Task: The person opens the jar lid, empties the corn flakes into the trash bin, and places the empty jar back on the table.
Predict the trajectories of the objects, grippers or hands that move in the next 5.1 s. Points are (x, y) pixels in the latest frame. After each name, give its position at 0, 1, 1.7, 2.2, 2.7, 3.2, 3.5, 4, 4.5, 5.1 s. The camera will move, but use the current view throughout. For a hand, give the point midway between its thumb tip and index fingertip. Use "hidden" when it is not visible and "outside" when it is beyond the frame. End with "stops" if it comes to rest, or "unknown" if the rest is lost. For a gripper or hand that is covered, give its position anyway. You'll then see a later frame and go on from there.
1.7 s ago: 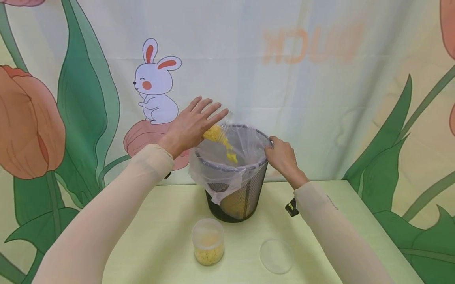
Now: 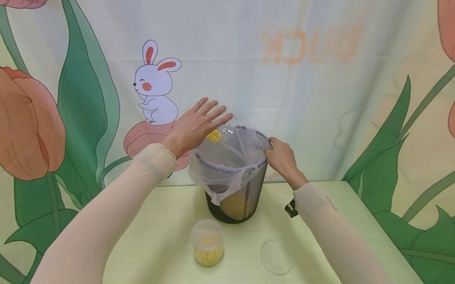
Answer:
clear plastic jar: (215, 128) (216, 130) (217, 132) (218, 135) (220, 138) (220, 138) (222, 134) (224, 127) (224, 120) (218, 113)

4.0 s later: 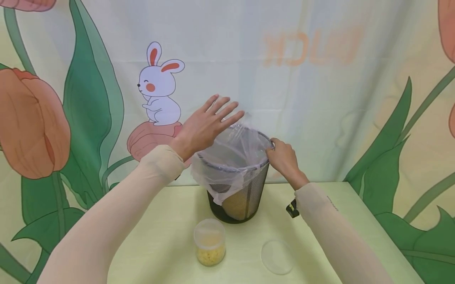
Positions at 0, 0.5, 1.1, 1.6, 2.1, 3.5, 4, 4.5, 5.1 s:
clear plastic jar: (226, 128) (227, 120) (220, 114) (217, 121) (218, 140) (211, 158) (212, 166) (218, 173) (229, 189)
left hand: (224, 124) (221, 122) (213, 119) (208, 127) (208, 143) (204, 160) (206, 167) (210, 174) (219, 187)
right hand: (261, 143) (261, 143) (261, 143) (261, 143) (259, 143) (255, 140) (247, 154) (239, 170) (230, 184)

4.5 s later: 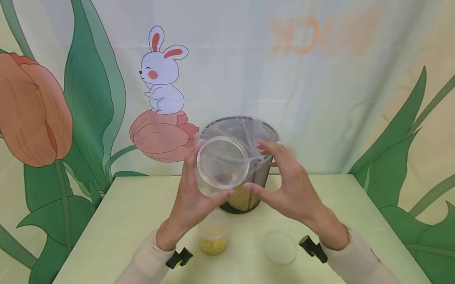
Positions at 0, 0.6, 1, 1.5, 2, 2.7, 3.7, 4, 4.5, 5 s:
clear plastic jar: (222, 165) (233, 182) (238, 187) (246, 191) (259, 199) (257, 213) (251, 228) stops
left hand: (214, 166) (223, 180) (227, 184) (226, 190) (214, 194) (205, 202) (199, 213) stops
right hand: (244, 163) (234, 177) (237, 181) (245, 185) (255, 191) (252, 203) (246, 216) stops

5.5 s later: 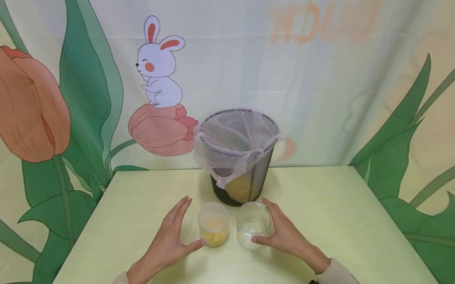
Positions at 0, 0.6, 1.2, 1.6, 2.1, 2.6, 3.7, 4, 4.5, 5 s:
clear plastic jar: (214, 229) (214, 229) (214, 228) (214, 227) (214, 227) (209, 221) (206, 207) (208, 204) (216, 199) (223, 198)
round translucent plastic lid: (213, 216) (213, 216) (213, 217) (213, 216) (213, 217) (208, 209) (209, 199) (213, 197) (223, 193) (233, 192)
left hand: (197, 211) (200, 213) (207, 213) (211, 213) (211, 213) (207, 207) (206, 197) (209, 194) (217, 190) (224, 189)
right hand: (249, 209) (247, 200) (244, 201) (241, 205) (237, 207) (236, 206) (236, 196) (235, 194) (233, 191) (229, 190)

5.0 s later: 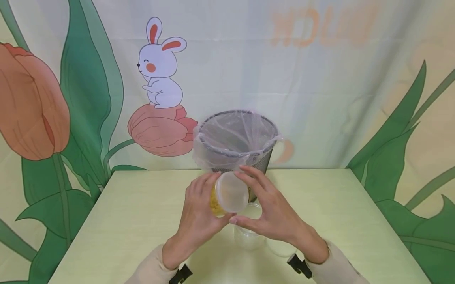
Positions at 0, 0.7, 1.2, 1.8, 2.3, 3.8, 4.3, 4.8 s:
clear plastic jar: (223, 196) (224, 197) (225, 198) (226, 199) (226, 200) (227, 218) (228, 200) (226, 196)
round translucent plastic lid: (232, 192) (241, 196) (243, 197) (245, 197) (245, 199) (242, 216) (242, 196) (244, 195)
left hand: (223, 189) (227, 191) (229, 192) (231, 193) (232, 194) (233, 208) (232, 191) (231, 189)
right hand: (228, 190) (225, 191) (227, 192) (228, 194) (229, 197) (232, 220) (233, 186) (229, 184)

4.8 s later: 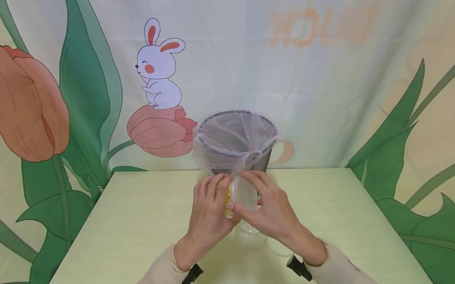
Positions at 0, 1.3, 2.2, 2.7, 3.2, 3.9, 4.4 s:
clear plastic jar: (225, 196) (224, 209) (223, 215) (221, 200) (220, 200) (214, 202) (202, 193)
round translucent plastic lid: (244, 195) (239, 207) (237, 211) (237, 198) (240, 199) (243, 200) (241, 212)
left hand: (231, 189) (228, 199) (228, 204) (223, 193) (225, 193) (218, 195) (201, 187)
right hand: (228, 184) (225, 207) (224, 211) (227, 186) (224, 189) (225, 194) (224, 207)

